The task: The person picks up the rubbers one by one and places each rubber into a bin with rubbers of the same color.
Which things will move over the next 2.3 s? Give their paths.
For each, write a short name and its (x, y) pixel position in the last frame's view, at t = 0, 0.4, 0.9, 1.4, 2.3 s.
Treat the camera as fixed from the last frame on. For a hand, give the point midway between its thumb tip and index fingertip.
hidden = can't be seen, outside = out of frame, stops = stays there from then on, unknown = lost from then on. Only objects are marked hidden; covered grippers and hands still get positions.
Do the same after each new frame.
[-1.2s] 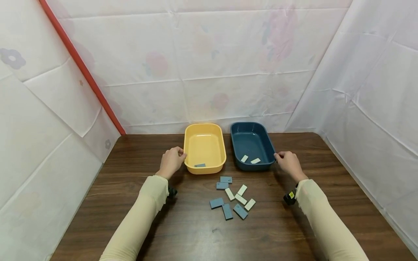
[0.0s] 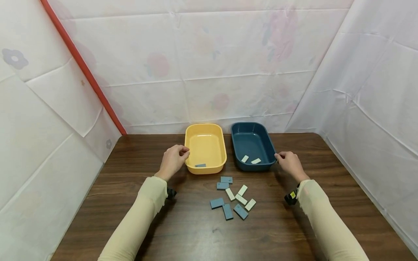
left hand: (183, 152) (187, 154) (192, 159) (198, 167) (208, 181)

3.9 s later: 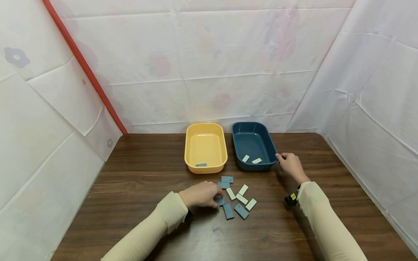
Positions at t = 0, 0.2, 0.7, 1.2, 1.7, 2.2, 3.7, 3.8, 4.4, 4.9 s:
grey-blue rectangular rubber: (219, 202) (219, 201) (220, 201) (219, 202) (219, 200) (220, 196) (216, 173) (216, 170) (212, 161) (209, 156)
left hand: (215, 204) (214, 205) (213, 206) (213, 205) (214, 202) (215, 199) (213, 174) (213, 172) (208, 162) (205, 157)

